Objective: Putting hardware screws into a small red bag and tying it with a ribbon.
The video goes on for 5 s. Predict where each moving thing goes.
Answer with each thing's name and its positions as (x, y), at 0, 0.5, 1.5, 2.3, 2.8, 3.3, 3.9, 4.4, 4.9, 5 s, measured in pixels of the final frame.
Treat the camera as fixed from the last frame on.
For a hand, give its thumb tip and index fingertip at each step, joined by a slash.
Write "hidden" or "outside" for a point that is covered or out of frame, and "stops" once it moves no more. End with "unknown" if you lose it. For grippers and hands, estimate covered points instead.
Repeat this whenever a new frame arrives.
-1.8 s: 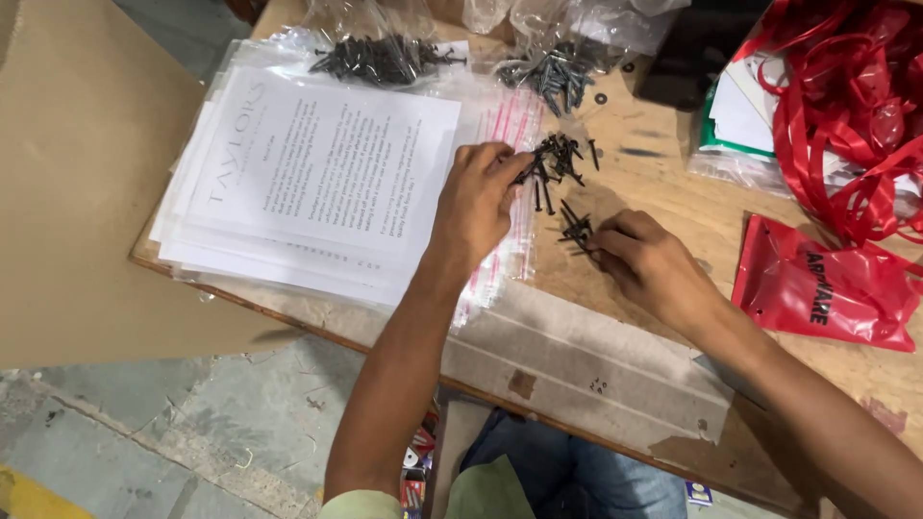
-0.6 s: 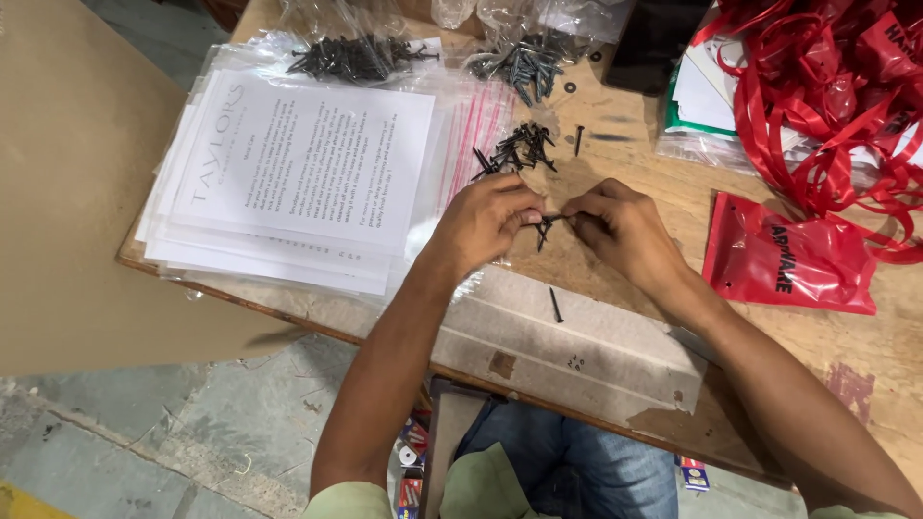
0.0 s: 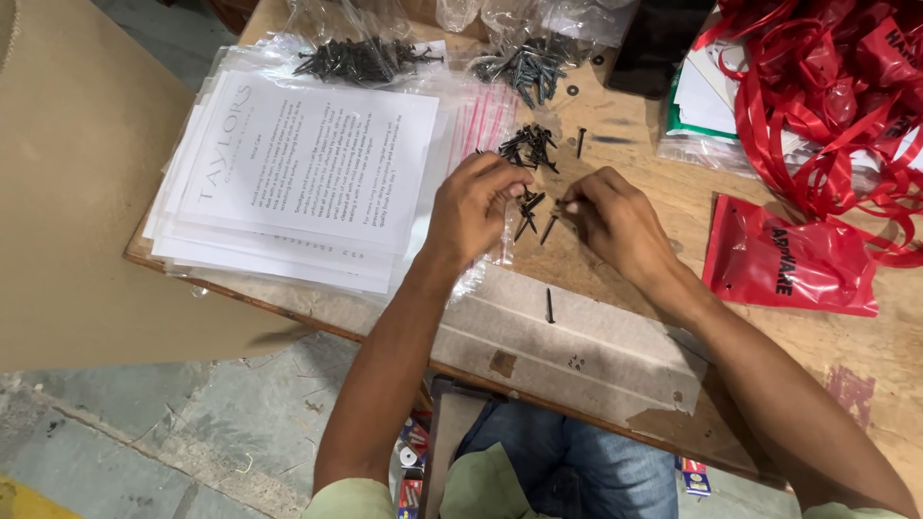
bunch of black screws: (525, 196) (519, 185) hidden (545, 311) (543, 313) (545, 314) (556, 318) (552, 321) stops
small bunch of black screws: (562, 206) (546, 203) (584, 291) (604, 291) (588, 285) (584, 289) (594, 293) (594, 283) (578, 301) (578, 301)
left hand: (521, 187)/(530, 180) (512, 182)/(525, 173) (533, 257)/(544, 252) (516, 315)/(531, 305) (522, 313)/(531, 303) (519, 315)/(536, 303) (526, 315)/(559, 296) (534, 316)/(553, 287) (541, 326)/(553, 295) (541, 326)/(553, 293)
right hand: (571, 209)/(569, 202) (552, 207)/(553, 191) (596, 305)/(596, 295) (627, 298)/(624, 273) (595, 302)/(592, 276) (598, 313)/(589, 279) (624, 316)/(619, 292) (607, 301)/(603, 281) (721, 356)/(715, 324) (707, 413)/(722, 359)

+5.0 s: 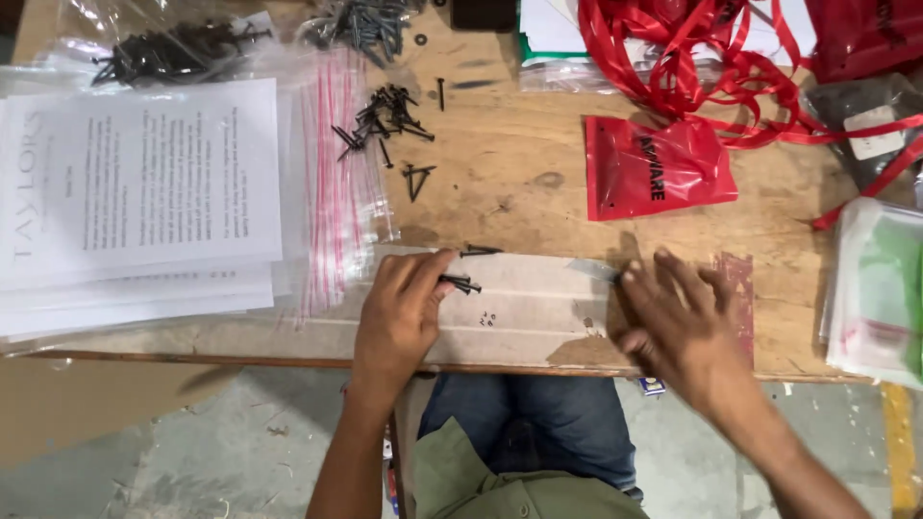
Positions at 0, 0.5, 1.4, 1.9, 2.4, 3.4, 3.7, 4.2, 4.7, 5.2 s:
flat metal blade: (609, 274) (651, 257) (670, 247) stops
bunch of black screws: (460, 283) (469, 282) (489, 284) (493, 281) (482, 279) stops
three black screws: (415, 179) (415, 179) (415, 179) (415, 179) (398, 173) (455, 219) (454, 217) (457, 217) (465, 218) (462, 225)
left hand: (450, 284)/(452, 249) (449, 286)/(451, 247) (476, 293)/(464, 244) (484, 299)/(475, 252) (478, 297)/(466, 257) (483, 300)/(473, 260) (487, 297)/(459, 246) (488, 297)/(453, 243) (490, 297)/(452, 239) (490, 298)/(445, 236)
right hand: (621, 329)/(626, 275) (631, 306)/(642, 255) (500, 308)/(491, 237) (501, 295)/(487, 262) (439, 178)/(404, 152) (493, 222)/(467, 196) (486, 226)/(468, 198) (481, 226)/(469, 200) (488, 226)/(474, 205) (489, 234)/(474, 210)

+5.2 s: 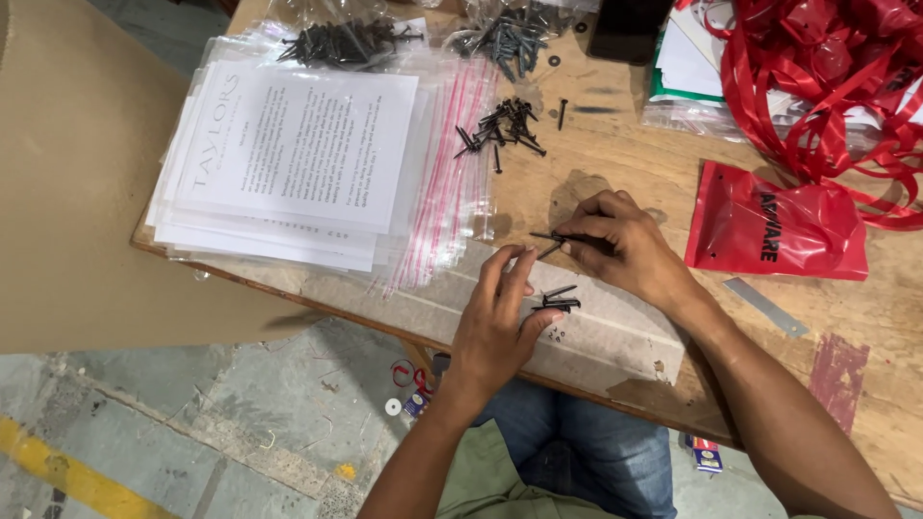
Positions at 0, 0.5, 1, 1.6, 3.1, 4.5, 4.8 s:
bunch of black screws: (558, 301) (558, 301) (558, 306) (559, 304) (565, 283) stops
black screw: (561, 114) (561, 114) (561, 114) (561, 114) (561, 114) (553, 148) (540, 136)
left hand: (564, 316)/(531, 249) (563, 320)/(532, 249) (557, 329)/(548, 305) (542, 325)/(561, 313) (563, 305)/(563, 262) (560, 302)/(555, 266) (561, 302)/(557, 265)
right hand: (572, 255)/(561, 230) (567, 255)/(561, 231) (567, 255)/(560, 230) (567, 254)/(559, 230) (589, 231)/(567, 214) (561, 161)/(561, 144) (547, 141)/(549, 127)

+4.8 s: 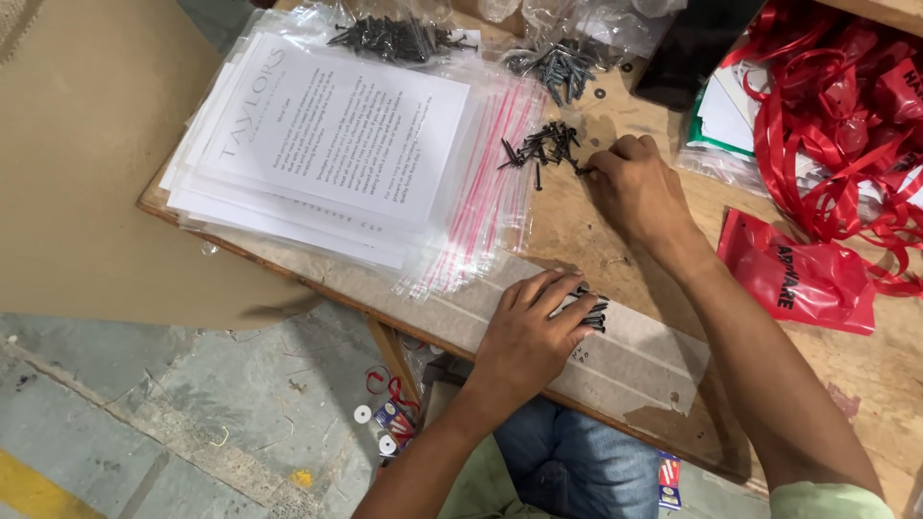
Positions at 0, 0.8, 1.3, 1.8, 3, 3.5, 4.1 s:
black screw: (584, 170) (596, 219) (591, 247) (598, 281) hidden hidden hidden
pair of black screws: hidden hidden hidden hidden (581, 163) (601, 197) (596, 238)
left hand: (589, 335)/(590, 298) (597, 338)/(590, 290) (601, 340)/(587, 273) (599, 336)/(595, 287) (599, 333)/(592, 287) (598, 333)/(592, 285) (599, 332)/(594, 276)
right hand: (592, 176)/(594, 163) (605, 230)/(602, 210) (608, 260)/(599, 243) (563, 210)/(569, 201) (590, 172)/(593, 157) (616, 206)/(613, 191) (614, 250)/(608, 232)

